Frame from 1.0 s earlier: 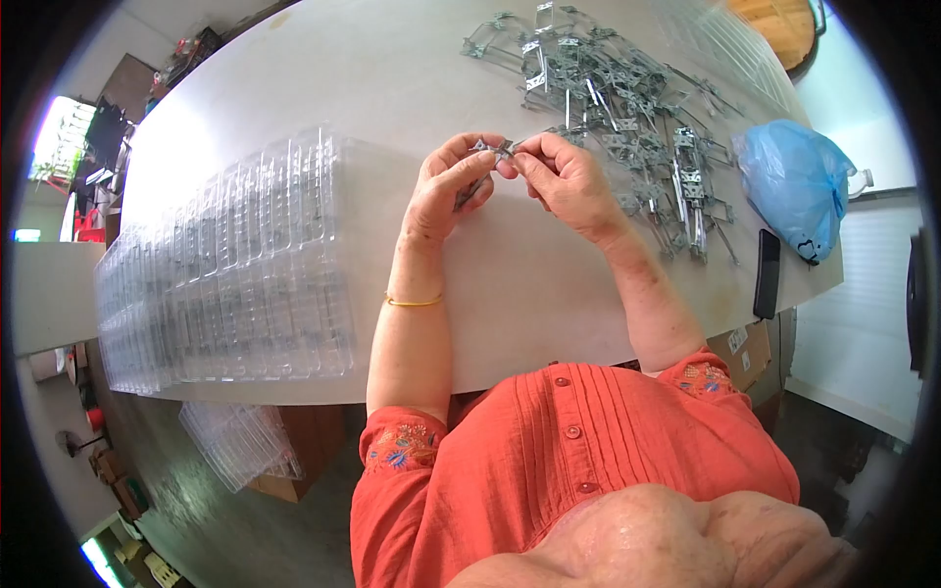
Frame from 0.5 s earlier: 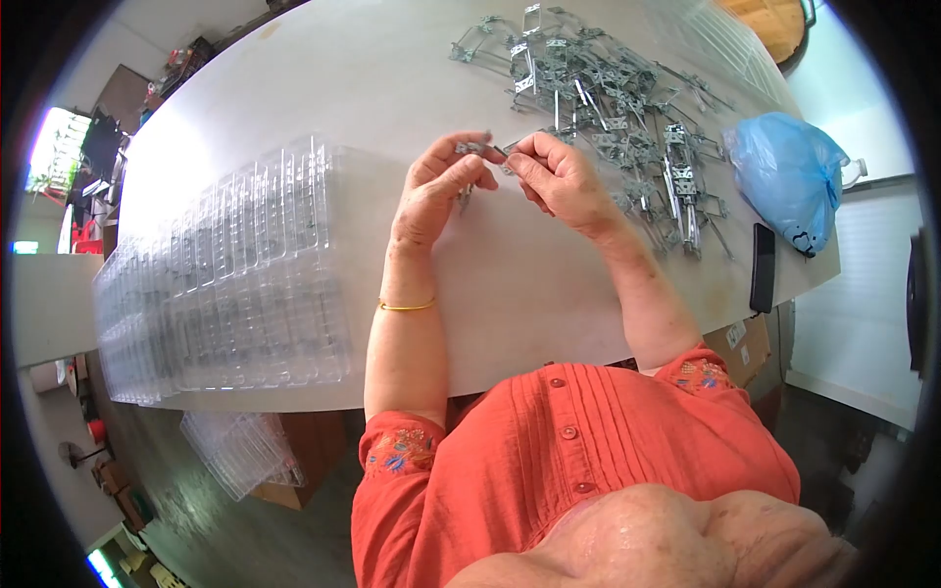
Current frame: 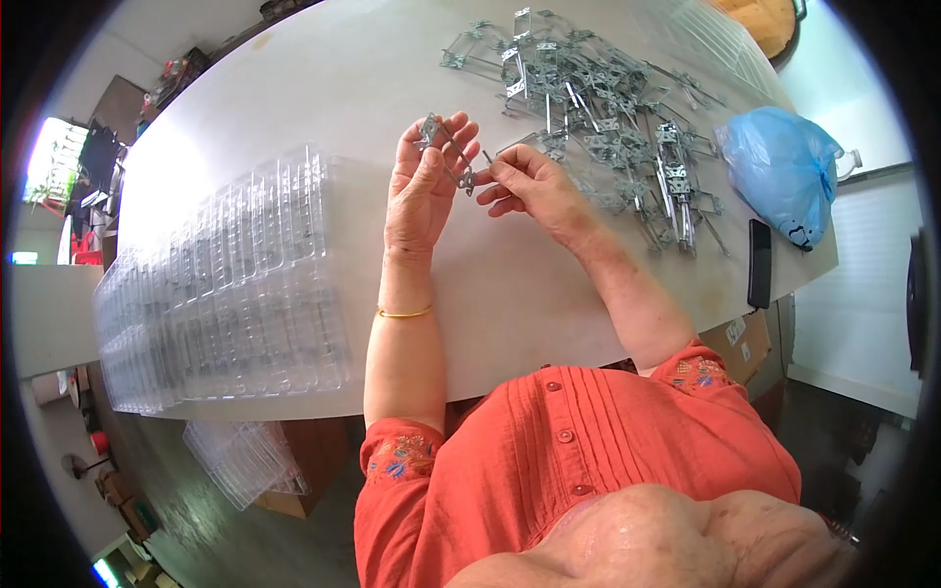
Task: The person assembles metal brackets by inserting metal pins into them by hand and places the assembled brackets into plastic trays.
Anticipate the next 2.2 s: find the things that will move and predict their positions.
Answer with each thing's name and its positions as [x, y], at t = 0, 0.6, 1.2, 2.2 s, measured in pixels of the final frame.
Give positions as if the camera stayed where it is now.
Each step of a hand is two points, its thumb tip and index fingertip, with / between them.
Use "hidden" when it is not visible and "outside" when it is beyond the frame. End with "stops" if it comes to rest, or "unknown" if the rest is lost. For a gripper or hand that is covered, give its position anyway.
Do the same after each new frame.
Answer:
metal bracket with wire frame: [447, 153] [484, 150] [490, 174] [483, 162]
small metal pin: [488, 157] [523, 123] [505, 152] [508, 143]
left hand: [429, 147]/[439, 116] [459, 164]/[465, 121] [468, 162]/[485, 186] [462, 156]/[475, 165]
right hand: [498, 162]/[491, 170] [529, 133]/[526, 133] [516, 161]/[519, 154] [516, 151]/[522, 147]

